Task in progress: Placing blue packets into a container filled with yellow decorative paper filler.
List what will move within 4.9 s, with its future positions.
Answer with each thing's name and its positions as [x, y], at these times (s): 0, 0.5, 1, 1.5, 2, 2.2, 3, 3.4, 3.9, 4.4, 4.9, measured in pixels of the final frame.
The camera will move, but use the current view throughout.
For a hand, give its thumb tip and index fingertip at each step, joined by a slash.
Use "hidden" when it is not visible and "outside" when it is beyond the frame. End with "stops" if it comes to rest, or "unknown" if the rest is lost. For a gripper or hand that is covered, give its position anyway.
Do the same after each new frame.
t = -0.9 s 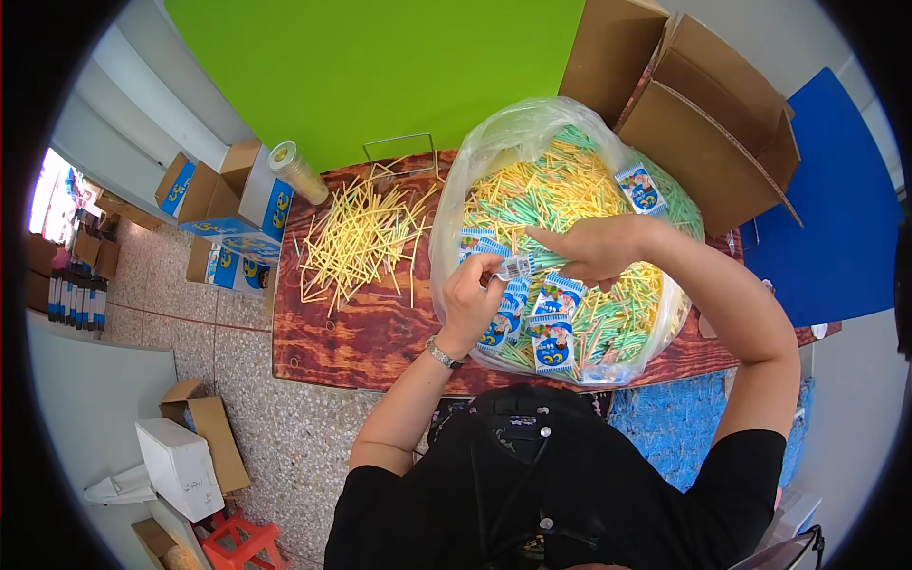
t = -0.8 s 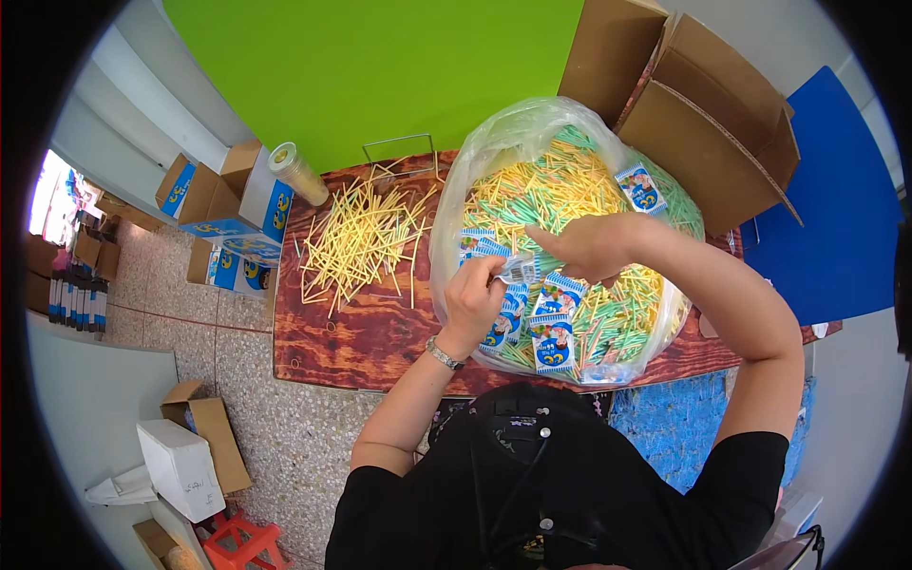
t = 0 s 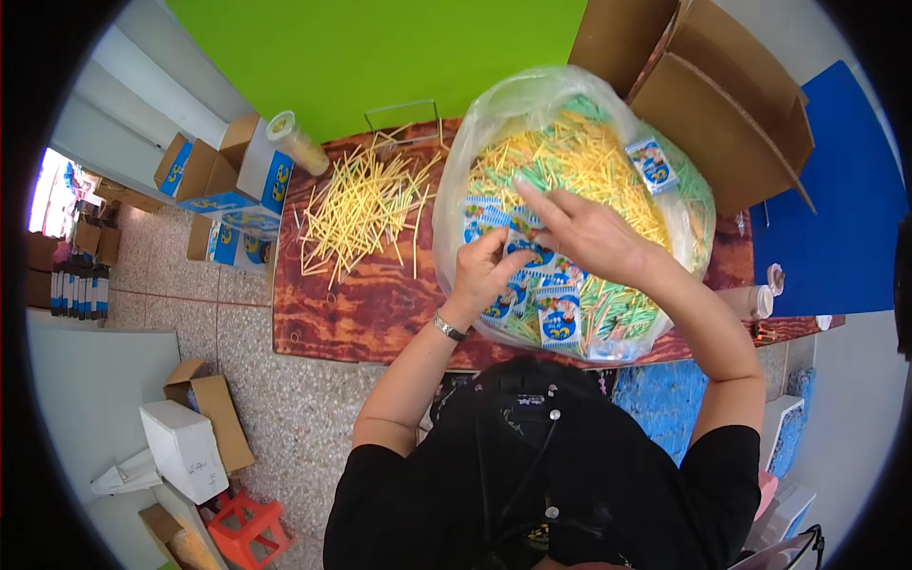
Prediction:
bunch of blue packets: [499, 264] [499, 264] [494, 260] [483, 257] [482, 246] [474, 249] [469, 272] [463, 271] [472, 287] [466, 284] [527, 315]
blue printed packet: [527, 245] [516, 292] hidden hidden hidden hidden hidden hidden hidden hidden hidden
left hand: [521, 256]/[522, 240] [487, 308]/[470, 266] [496, 310]/[479, 265] [493, 305]/[469, 260] [490, 291]/[465, 248] [492, 292]/[461, 235] [490, 304]/[477, 268] [493, 308]/[460, 248] [498, 323]/[457, 258] [493, 319]/[450, 255] [463, 304]/[444, 246]
right hand: [545, 245]/[518, 187] [529, 285]/[517, 272] [525, 255]/[527, 237] [509, 259]/[502, 251] [510, 226]/[506, 221] [503, 249]/[495, 243] [513, 222]/[509, 214] [502, 292]/[483, 260] [512, 315]/[492, 254] [505, 312]/[495, 248] [464, 309]/[472, 255]

